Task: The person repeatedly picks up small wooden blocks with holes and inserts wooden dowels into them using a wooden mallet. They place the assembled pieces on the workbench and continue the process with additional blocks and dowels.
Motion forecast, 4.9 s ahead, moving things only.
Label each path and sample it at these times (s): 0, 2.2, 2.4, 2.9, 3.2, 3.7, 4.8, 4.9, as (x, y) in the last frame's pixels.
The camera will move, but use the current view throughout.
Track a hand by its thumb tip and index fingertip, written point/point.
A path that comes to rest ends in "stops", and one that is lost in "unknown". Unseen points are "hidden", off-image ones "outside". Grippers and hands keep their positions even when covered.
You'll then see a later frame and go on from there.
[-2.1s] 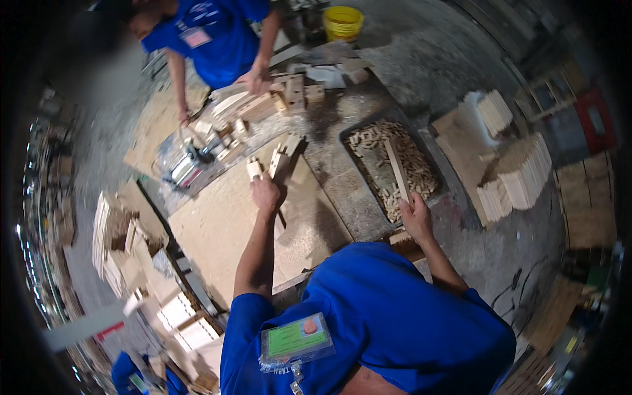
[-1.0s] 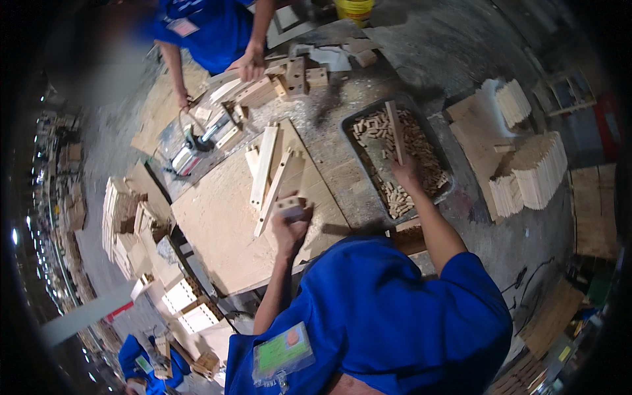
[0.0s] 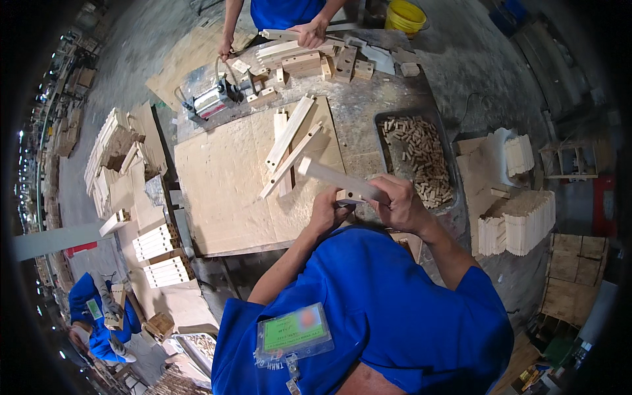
wooden stick mallet: (344, 181) (409, 136) (423, 134) (330, 172) (321, 184) (319, 185) (346, 160) (351, 148)
drilled wooden slat: (350, 197) (341, 195) (348, 192) (353, 189) (354, 191) (356, 192) (325, 173) (324, 174)
left hand: (354, 205)/(352, 187) (350, 198)/(344, 188) (353, 198)/(348, 185) (357, 197)/(352, 182) (358, 195)/(354, 185) (357, 196)/(356, 183) (337, 170)/(329, 171) (336, 172)/(329, 173)
right hand: (372, 198)/(369, 187) (409, 155)/(414, 158) (413, 155)/(416, 155) (367, 178)/(366, 171) (369, 180)/(365, 174) (364, 182)/(363, 176) (370, 197)/(372, 181) (368, 190)/(373, 171)

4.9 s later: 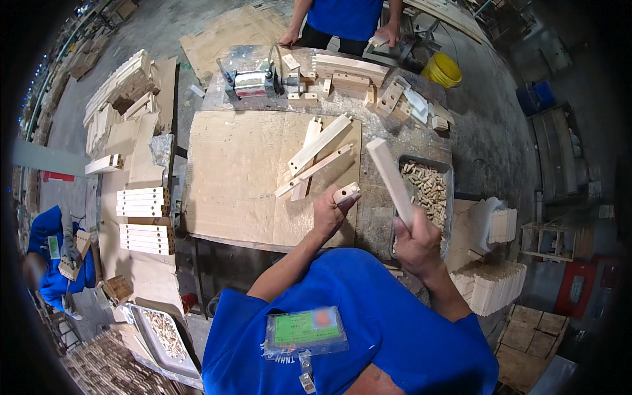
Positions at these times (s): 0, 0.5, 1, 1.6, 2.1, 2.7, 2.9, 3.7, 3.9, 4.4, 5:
wooden stick mallet: (392, 181) (373, 184) (398, 198) (369, 179) (409, 159) (349, 196) (345, 193) (423, 166) (375, 185) (414, 191) (421, 204)
drilled wooden slat: (346, 194) (352, 199) (355, 198) (341, 205) (356, 200) (359, 203) (360, 201) (352, 186) (351, 184) (300, 185) (308, 153)
drilled wooden slat: (314, 170) (314, 170) (314, 170) (314, 170) (314, 170) (314, 170) (314, 170) (314, 170) (314, 170) (314, 170) (340, 143)
small wooden dowel: hidden hidden hidden hidden (391, 182) hidden hidden (360, 179) hidden hidden hidden
left hand: (358, 196)/(349, 194) (362, 201)/(355, 197) (361, 201)/(356, 197) (353, 205)/(347, 201) (361, 203)/(355, 199) (369, 200)/(364, 199) (369, 200)/(365, 194) (358, 190)/(350, 187) (359, 186)/(350, 179) (323, 173)/(324, 166) (340, 160)/(331, 141)
right hand: (395, 222)/(404, 207) (390, 219)/(397, 203) (390, 220)/(397, 204) (367, 197)/(374, 196) (397, 186)/(394, 181) (383, 197)/(384, 191) (379, 194)/(382, 189) (411, 211)/(414, 189) (384, 218)/(383, 203) (420, 198)/(398, 194) (420, 206)/(410, 203)

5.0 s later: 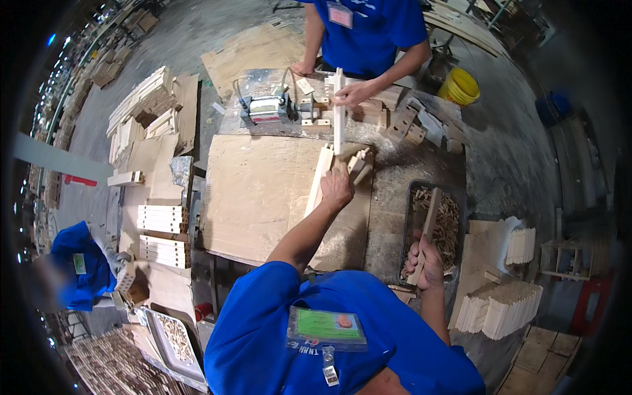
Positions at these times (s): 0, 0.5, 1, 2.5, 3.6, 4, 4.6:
wooden stick mallet: (427, 233) (424, 236) (396, 240) (347, 283) (434, 226) (431, 225) (446, 225)
drilled wooden slat: (320, 180) (314, 177) (308, 191) (308, 191) hidden hidden hidden
drilled wooden slat: (351, 170) (321, 174) (318, 178) hidden hidden hidden hidden
bundle of drilled wooden slats: hidden hidden (160, 280) (176, 286) (361, 241) (374, 241) (381, 243)
left hand: (351, 186)/(342, 168) (321, 198)/(304, 170) (255, 269)/(237, 255) (183, 288)/(180, 266) (365, 257)/(354, 226) (370, 259)/(366, 224) (381, 260)/(377, 223)
right hand: (426, 236)/(416, 232) (421, 231)/(413, 229) (390, 244)/(390, 237) (346, 293)/(335, 278) (426, 248)/(432, 245) (426, 245)/(433, 243) (431, 241)/(435, 240)

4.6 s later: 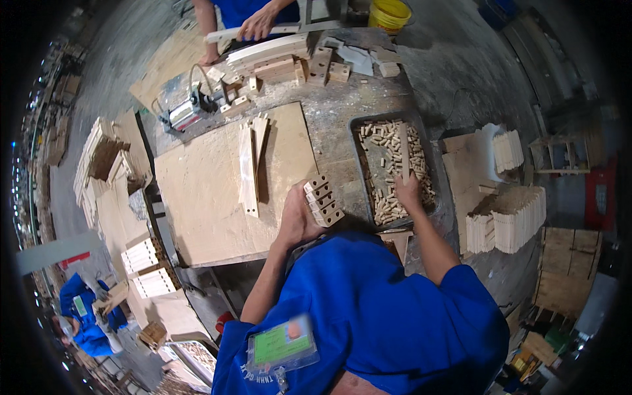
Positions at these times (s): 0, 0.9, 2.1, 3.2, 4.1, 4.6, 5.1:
wooden stick mallet: (405, 153) (298, 182) (297, 193) (420, 130) (291, 147) (289, 146) (402, 159)
bundle of drilled wooden slats: (323, 200) (326, 205) (327, 206) (309, 205) (275, 195) (273, 193) (287, 210)
left hand: (336, 217)/(315, 180) (335, 214)/(315, 180) (335, 215)/(318, 184) (327, 219)/(302, 183) (299, 208)/(275, 176) (299, 203)/(268, 179) (308, 216)/(287, 194)
right hand: (395, 174)/(399, 172) (341, 176)/(338, 170) (332, 179)/(328, 175) (380, 200)/(381, 173) (288, 184)/(283, 178) (282, 184)/(278, 180) (394, 179)/(397, 186)

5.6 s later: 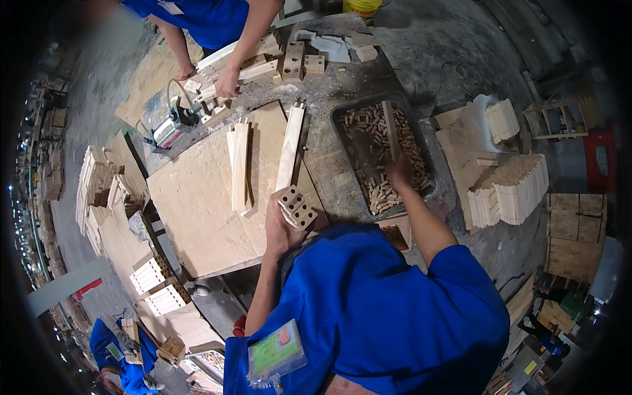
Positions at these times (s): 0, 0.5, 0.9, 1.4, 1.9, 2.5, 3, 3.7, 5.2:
wooden stick mallet: (392, 131) (397, 130) (349, 137) (288, 174) (290, 164) (285, 170) (283, 178) (296, 140) (277, 186)
bundle of drilled wooden slats: (296, 208) (306, 201) (309, 202) (314, 201) (316, 201) (318, 202) (320, 202) (315, 196) (278, 203)
left hand: (312, 215)/(290, 190) (320, 210)/(298, 184) (317, 212)/(298, 185) (321, 213)/(302, 185) (319, 211)/(303, 186) (313, 213)/(303, 186) (314, 213)/(304, 185) (318, 211)/(297, 183) (294, 214)/(266, 189)
right hand: (387, 156)/(395, 152) (389, 152)/(396, 150) (361, 172)/(363, 165) (324, 190)/(321, 179) (323, 187)/(325, 179) (324, 187)/(315, 177) (322, 187)/(320, 177) (325, 179)/(326, 169) (315, 204)/(319, 194)

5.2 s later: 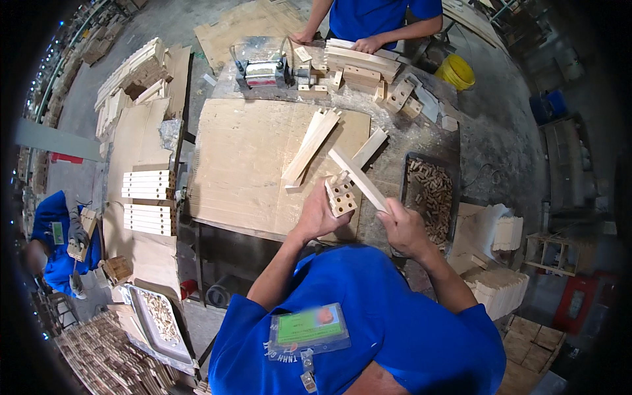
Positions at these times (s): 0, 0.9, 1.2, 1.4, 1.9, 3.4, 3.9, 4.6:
wooden stick mallet: (359, 180) (351, 138) (353, 121) (386, 145) (414, 193) (426, 174) (358, 189) (365, 181)
bundle of drilled wooden slats: (341, 196) (330, 197) (300, 198) (311, 205) (333, 208) (351, 210) (358, 213) (364, 212)
wooden slat with dowels: hidden hidden (315, 166) (332, 155) stops
left hand: (350, 212)/(337, 178) (346, 211)/(322, 179) (321, 202)/(301, 184) (330, 210)/(309, 185) (348, 213)/(339, 190) (360, 214)/(356, 192) (366, 222)/(362, 198) (369, 221)/(366, 195)
right hand: (384, 211)/(389, 205) (335, 179)/(337, 173) (335, 157)/(339, 152) (370, 169)/(372, 170) (411, 215)/(416, 213) (410, 194)/(412, 192) (391, 210)/(388, 201) (390, 205)/(393, 201)

